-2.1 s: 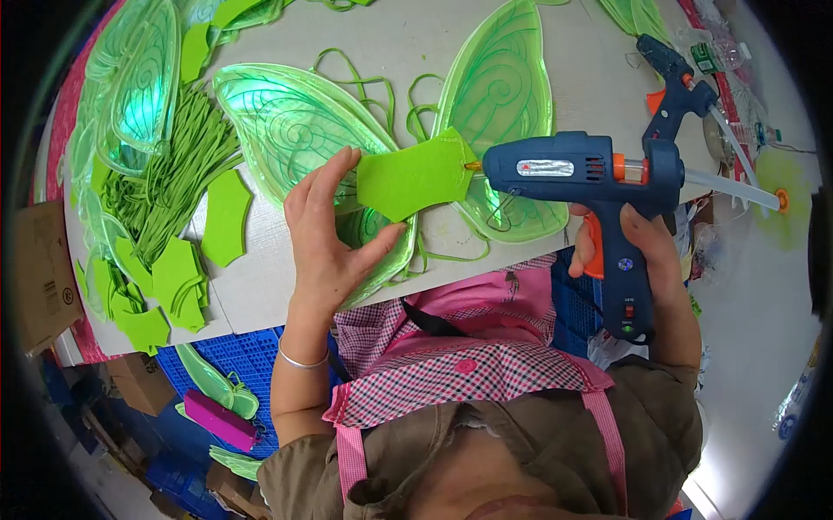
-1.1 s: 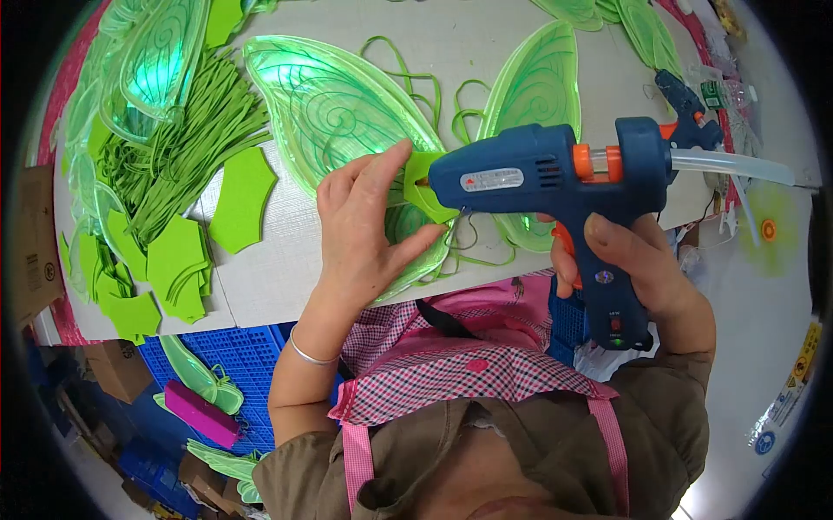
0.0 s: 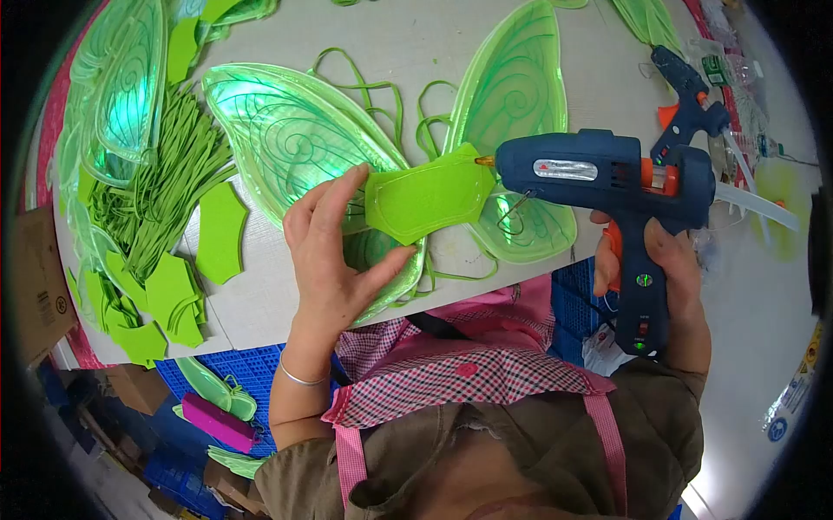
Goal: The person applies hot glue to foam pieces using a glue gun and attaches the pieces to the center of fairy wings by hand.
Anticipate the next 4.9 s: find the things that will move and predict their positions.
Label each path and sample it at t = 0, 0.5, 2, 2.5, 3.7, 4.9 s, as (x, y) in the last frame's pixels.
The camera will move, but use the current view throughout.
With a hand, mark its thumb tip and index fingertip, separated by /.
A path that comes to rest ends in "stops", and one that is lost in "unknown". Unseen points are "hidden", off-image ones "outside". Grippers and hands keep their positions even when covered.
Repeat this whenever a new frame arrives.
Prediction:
dark blue hot glue gun: (622, 192) (646, 288) (706, 165) (717, 170) stops
green elastic cord: hidden hidden hidden hidden outside (568, 82)
green elastic cord: hidden hidden hidden hidden (102, 171) (189, 208)
left hand: (399, 249)/(353, 170) (395, 253)/(346, 174) (267, 282)/(228, 261) (135, 173)/(129, 177) (96, 150)/(91, 143) (168, 251)/(159, 237)
right hand: (652, 222)/(598, 215) (664, 313)/(613, 275) (695, 151)/(695, 144) (707, 215)/(708, 210) outside (678, 109)/(675, 94)

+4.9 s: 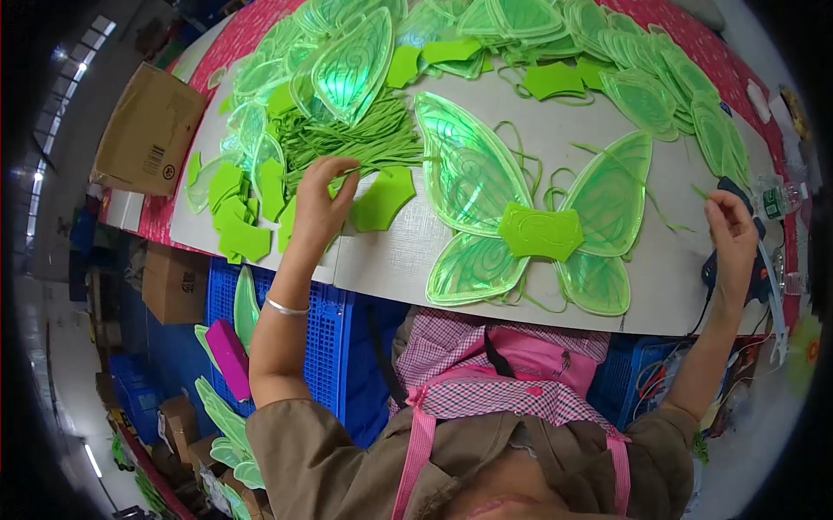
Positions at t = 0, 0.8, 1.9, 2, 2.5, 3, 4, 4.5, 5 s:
green elastic cord: (644, 188) (607, 156) (635, 187) (635, 187) (630, 176) (628, 178) (604, 201) stops
green elastic cord: (391, 161) (396, 167) (527, 211) (528, 211) (477, 165) (469, 169) (463, 174) (465, 181) (458, 186)
left hand: (357, 176)/(356, 164) (415, 140)/(424, 129) (536, 195)/(553, 189) (536, 195)/(553, 189) (441, 134)/(442, 107) (449, 183)/(444, 160) (479, 253)/(486, 240) (509, 278)/(507, 270) (514, 282)/(510, 274)
right hand: (708, 206)/(709, 197) (587, 203)/(575, 198) (637, 251)/(640, 231) (635, 252)/(640, 232) (641, 178)/(640, 175) (620, 109)/(621, 115) (577, 280)/(578, 261) (564, 279)/(569, 257) (527, 287)/(537, 251)

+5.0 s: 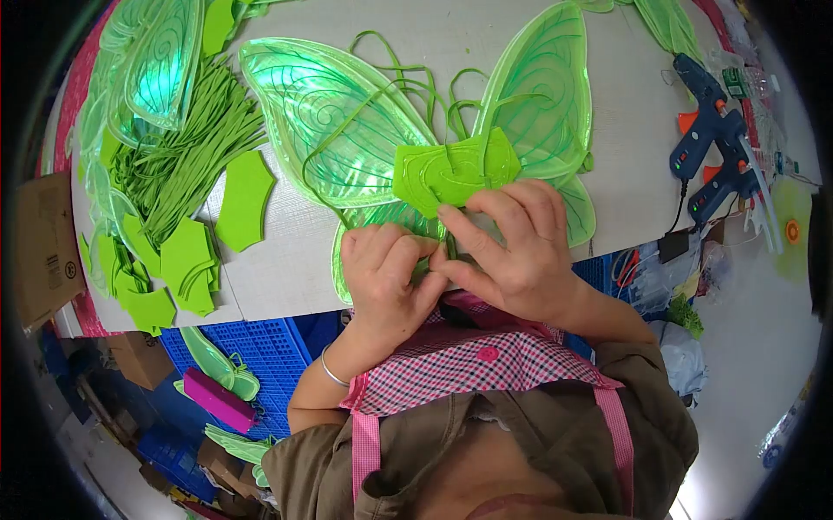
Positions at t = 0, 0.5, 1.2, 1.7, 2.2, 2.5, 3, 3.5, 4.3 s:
small green fairy wing: hidden hidden (93, 226) (131, 210) (126, 235) (75, 217) (30, 237) (308, 246) (398, 230)
small green fairy wing: hidden hidden hidden hidden outside outside (725, 32) (633, 158) (532, 204)
left hand: (439, 256)/(429, 252) (368, 253)/(352, 236) (214, 190)/(198, 178) (131, 240)/(123, 242) (129, 208)/(125, 219) (60, 222)/(63, 225) (39, 277)/(35, 264) (244, 252)/(248, 231) (352, 214)/(347, 194)
right hand: (458, 265)/(458, 215) (692, 87)/(718, 70) (606, 11)/(603, 10) (602, 5)/(605, 8) outside (686, 7)/(685, 10) (742, 109)/(740, 102) (684, 204)/(674, 191) (597, 196)/(596, 188)

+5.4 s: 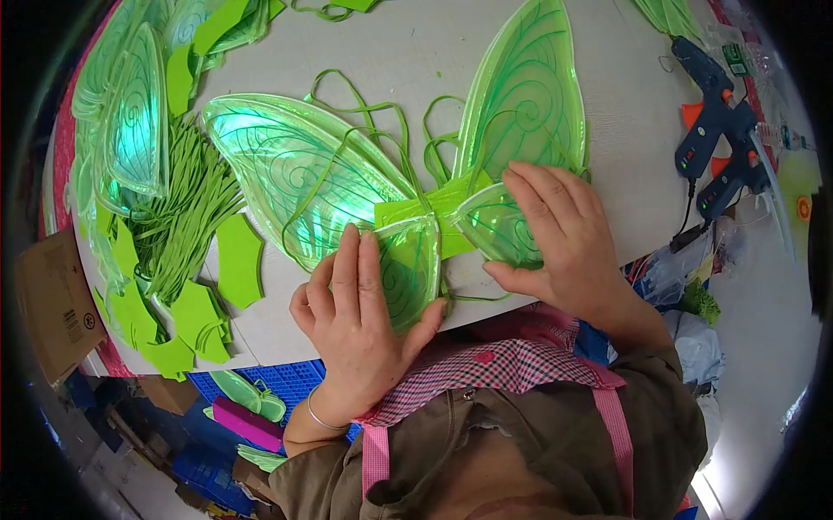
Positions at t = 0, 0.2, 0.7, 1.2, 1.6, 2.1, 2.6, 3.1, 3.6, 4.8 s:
dark blue hot glue gun: (711, 104) (711, 104) (711, 104) (731, 116) (701, 243) (591, 258) (636, 273) (638, 289) (698, 104) (700, 105)
small green fairy wing: (401, 266) (401, 268) (402, 263) (383, 284) stops
small green fairy wing: (510, 224) (508, 223) (503, 216) (528, 214) stops
left hand: (429, 303)/(369, 235) (431, 305)/(369, 235) (437, 309)/(367, 247) (285, 306)/(221, 286) (232, 284)/(207, 275) (231, 281)/(208, 272) (233, 281)/(209, 273) (230, 278)/(203, 270) (222, 311)/(194, 306) unknown
right hand: (506, 265)/(516, 182) (505, 264)/(514, 178) (515, 257)/(545, 177) (703, 137)/(713, 133) (715, 312)/(673, 242) (602, 320)/(556, 274) (637, 313)/(606, 306) (623, 342)/(610, 336) (685, 107)/(683, 96) (675, 239)/(689, 213)

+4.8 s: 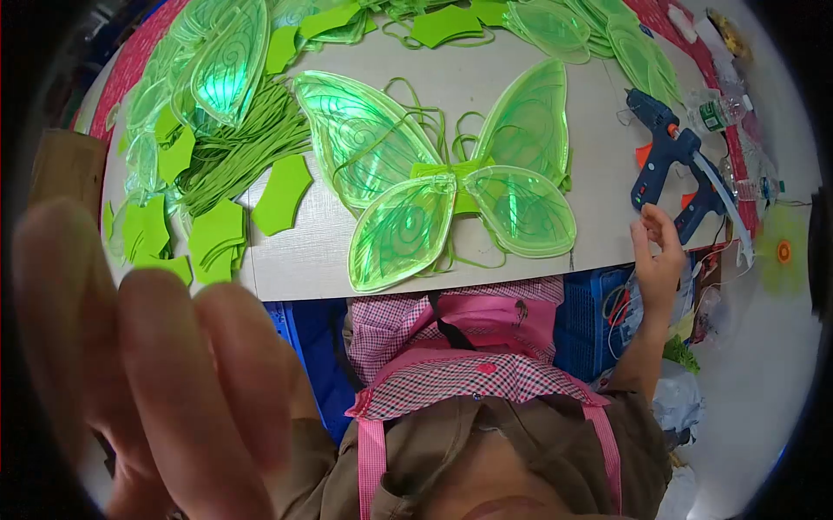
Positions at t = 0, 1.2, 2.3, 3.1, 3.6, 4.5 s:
right hand: (637, 226)/(648, 208) (638, 231)/(651, 209) (601, 240)/(613, 219) (620, 349)/(637, 331) (619, 351)/(634, 333) outside

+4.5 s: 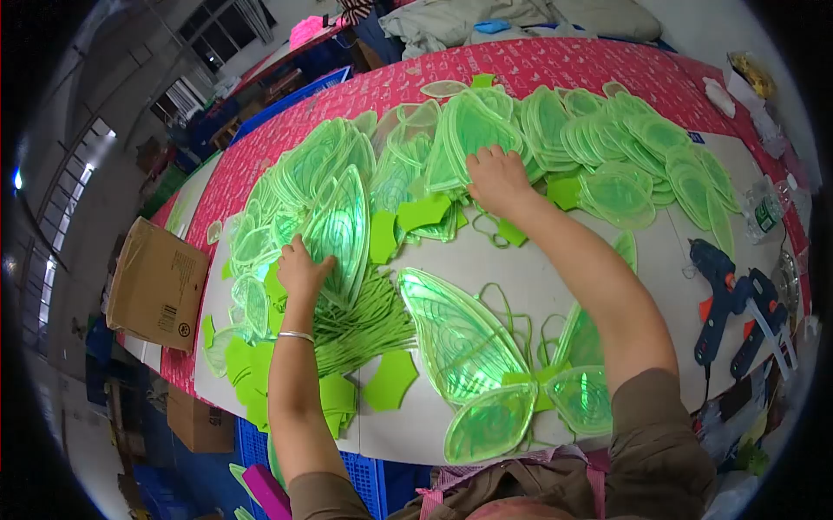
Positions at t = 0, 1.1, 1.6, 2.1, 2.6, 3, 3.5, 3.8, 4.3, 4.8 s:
large green fairy wing: (338, 234) (316, 237) (350, 184) (481, 201) (441, 334) (459, 357) (467, 352) (470, 351) (475, 355) (480, 352)
large green fairy wing: (471, 136) (477, 147) (433, 117) (528, 247) (635, 307) (614, 323) (601, 322) (600, 324) (601, 326) (594, 335)
left hand: (330, 260)/(296, 238) (283, 249)/(301, 239) (325, 207)/(339, 206) (467, 312)/(434, 262) (405, 375)/(384, 344) (420, 388)/(409, 369) (437, 379)/(424, 365) (437, 378)/(422, 362) (440, 379)/(426, 363) (500, 406)/(513, 350)
right hand: (478, 179)/(478, 170) (490, 201)/(485, 193) (475, 182)/(479, 178) (593, 291)/(610, 232) (688, 348)/(688, 314) (648, 357)/(649, 334) (631, 351)/(633, 334) (630, 354)/(634, 338) (628, 355)/(636, 334) (586, 386)/(579, 340)

